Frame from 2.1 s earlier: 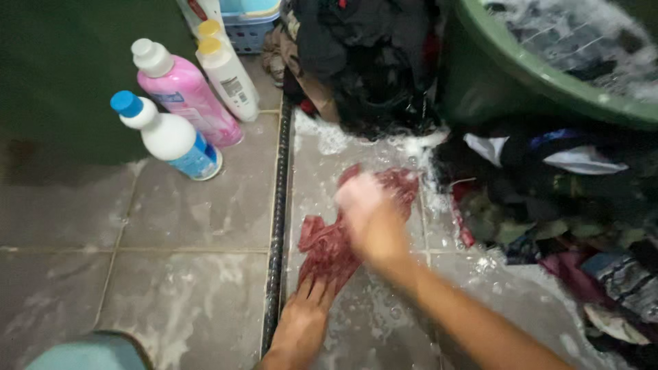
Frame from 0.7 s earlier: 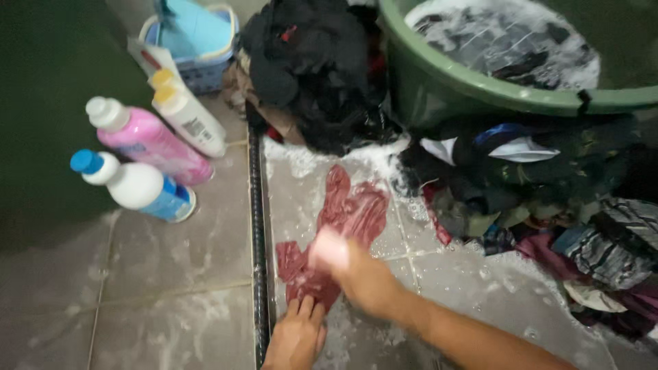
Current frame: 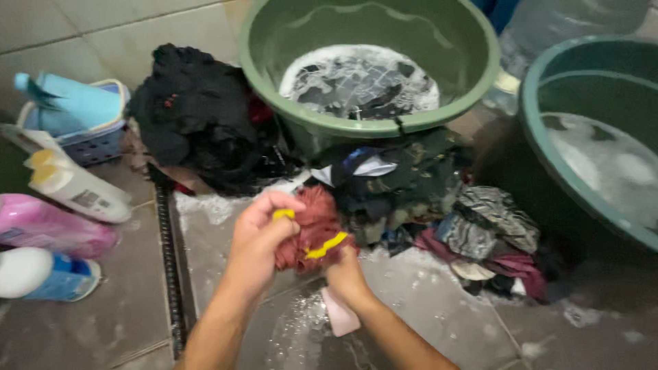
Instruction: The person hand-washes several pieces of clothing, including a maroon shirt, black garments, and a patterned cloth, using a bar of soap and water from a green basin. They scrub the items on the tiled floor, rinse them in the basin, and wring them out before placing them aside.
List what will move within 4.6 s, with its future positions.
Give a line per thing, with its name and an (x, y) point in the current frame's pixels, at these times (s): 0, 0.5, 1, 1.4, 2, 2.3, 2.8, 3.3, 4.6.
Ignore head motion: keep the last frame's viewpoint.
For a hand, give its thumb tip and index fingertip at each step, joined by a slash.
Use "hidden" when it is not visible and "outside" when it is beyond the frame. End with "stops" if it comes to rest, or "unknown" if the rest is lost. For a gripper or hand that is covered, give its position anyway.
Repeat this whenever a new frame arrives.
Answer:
maroon garment: (314, 228) (407, 166) (383, 209) (393, 192) (354, 250) (355, 257) (352, 263) (328, 240) (328, 240)
bundle of dark, brown and beige clothes: (396, 185) (396, 185) (396, 185) (404, 228) (399, 218) (374, 203) (375, 205) (382, 206) (382, 206)
left hand: (293, 225)/(297, 210) (357, 154)/(362, 142) (340, 189)/(341, 185) (365, 197)/(326, 167) (337, 263)/(332, 219) (353, 270)/(321, 209) (353, 250)/(345, 188) (314, 86)/(305, 85) (312, 108)/(303, 114)
right hand: (333, 240)/(332, 232) (478, 171)/(486, 162) (421, 173)/(428, 161) (428, 161)/(453, 137) (384, 241)/(385, 245) (393, 252)/(398, 219) (377, 268)/(367, 206) (390, 102)/(387, 94) (329, 111)/(315, 96)

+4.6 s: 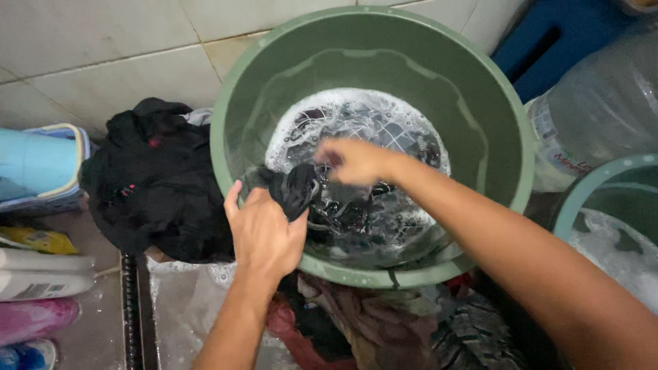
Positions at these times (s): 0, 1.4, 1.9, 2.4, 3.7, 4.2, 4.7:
black sock: (291, 188) outside outside (178, 369) outside outside outside
black underwear with grey trim: (344, 200) outside outside stops
left hand: (305, 206)/(294, 205) (126, 338)/(130, 350) outside outside outside outside outside
right hand: (327, 181)/(312, 158) (233, 299)/(234, 277) outside (244, 351)/(244, 334) outside outside outside/(257, 354)

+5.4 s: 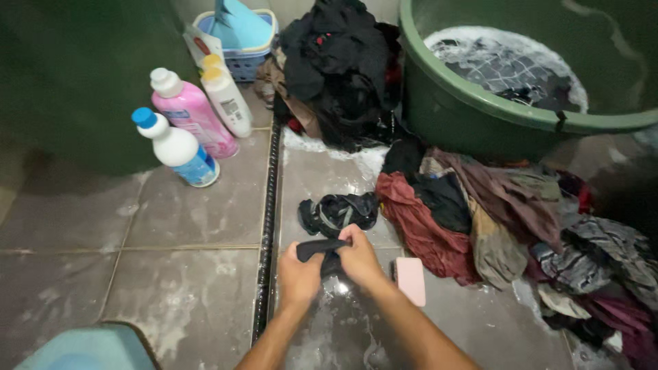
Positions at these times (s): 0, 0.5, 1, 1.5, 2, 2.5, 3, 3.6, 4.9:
pink soap bar: (410, 280) (410, 280) (410, 280) (410, 280) (406, 263) (368, 183) (360, 188) (369, 199) (343, 200)
black sock: (324, 251) (335, 245) (346, 243) (341, 228) (325, 228) (329, 219) (322, 243) stops
left hand: (319, 253)/(315, 249) (327, 260)/(320, 251) (326, 225)/(352, 226) (300, 248)/(302, 257) (321, 263)/(318, 244) (314, 219)/(325, 208) (312, 306)/(316, 276) (323, 269)/(326, 260) (311, 294)/(318, 259)
right hand: (339, 248)/(341, 240) (348, 236)/(348, 230) (329, 232)/(328, 227) (394, 185)/(392, 177) (395, 282)/(407, 239) (360, 197)/(373, 161) (350, 190)/(366, 188) (367, 206)/(371, 184) (342, 214)/(328, 199)

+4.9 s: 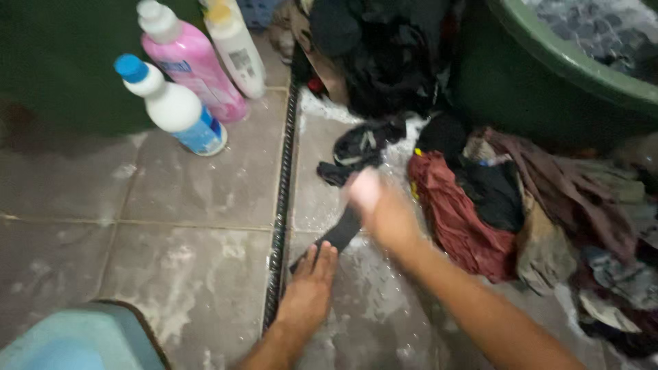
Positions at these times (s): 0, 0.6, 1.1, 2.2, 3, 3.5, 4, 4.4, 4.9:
pink soap bar: (364, 190) (379, 207) (396, 251) (370, 202) (365, 192) (408, 129) (437, 163) (330, 208) (327, 170)
black sock: (334, 235) (351, 215) outside hidden hidden hidden hidden hidden hidden
black underwear with grey trim: (360, 147) (360, 147) (360, 147) (333, 161) (346, 180) (330, 196) (337, 199) (339, 189) (333, 224)
left hand: (321, 289)/(331, 252) (325, 229)/(335, 214) (422, 200)/(424, 162) (325, 75)/(328, 79) (321, 242)/(318, 222) (267, 212)/(264, 209) (285, 280)/(273, 258) (333, 305)/(328, 263) (340, 306)/(341, 280)
right hand: (362, 206)/(347, 189) (367, 243)/(376, 204) outside (375, 211)/(354, 203) (355, 206)/(372, 179) (390, 141)/(410, 126) (425, 184)/(442, 148) (320, 220)/(331, 203) (334, 152)/(340, 152)

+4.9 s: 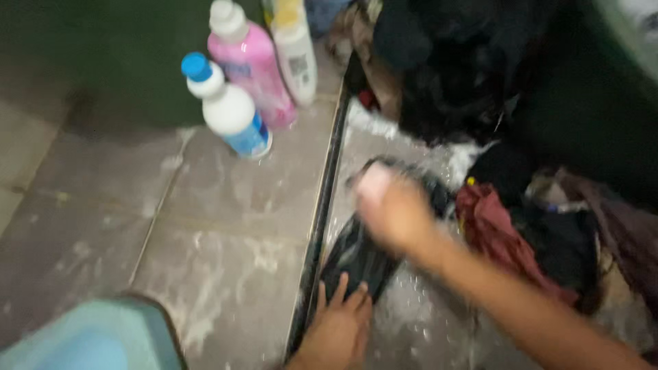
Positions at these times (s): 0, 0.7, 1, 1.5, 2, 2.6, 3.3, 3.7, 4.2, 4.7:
pink soap bar: (374, 183) (372, 240) (377, 260) (382, 207) (366, 218) (393, 222) (444, 198) (416, 228) (377, 258) (409, 156)
black underwear with grey trim: (370, 238) (401, 203) (395, 228) (401, 231) (403, 218) (403, 209) (398, 225) (435, 198) (370, 201) (367, 213)
left hand: (369, 328)/(372, 299) (354, 324)/(359, 308) (352, 352)/(351, 341) (365, 238)/(358, 241) (359, 251)/(354, 257) (364, 245)/(355, 249) (367, 249)/(357, 250) (421, 201)/(409, 204) (358, 298)/(362, 264) (360, 299)/(363, 293)
right hand: (384, 164)/(389, 164) (384, 214)/(391, 186) (389, 233)/(382, 209) (373, 226)/(369, 205) (402, 168)/(405, 151) (416, 180)/(417, 161) (426, 218)/(431, 192) (421, 202)/(408, 203) (383, 275)/(375, 244) (385, 178)/(402, 172)

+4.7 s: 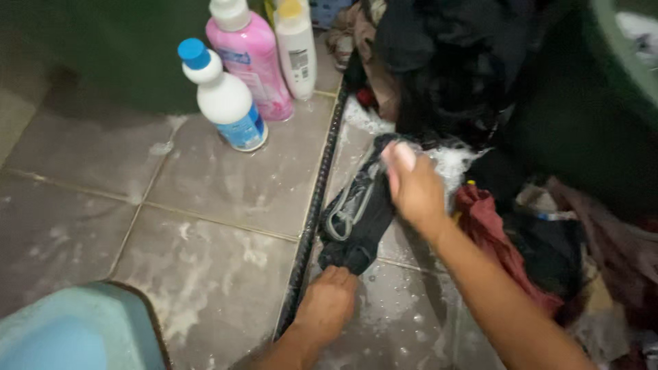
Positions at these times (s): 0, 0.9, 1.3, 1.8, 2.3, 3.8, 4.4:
pink soap bar: (402, 156) (370, 186) (415, 145) (353, 243) (433, 152) (366, 261) (448, 363)
black underwear with grey trim: (357, 211) (357, 226) (359, 208) (370, 195) (364, 211) (382, 227) (493, 174)
left hand: (345, 297)/(348, 291) (342, 315)/(343, 305) (335, 308)/(342, 285) (339, 310)/(345, 281) (341, 302)/(339, 287) (350, 312)/(354, 290) (477, 168)/(467, 162)
right hand: (377, 177)/(394, 171) (361, 201)/(365, 194) (392, 171)/(403, 166) (357, 240)/(345, 233) (414, 172)/(419, 143) (391, 196)/(387, 177) (420, 243)/(508, 219)

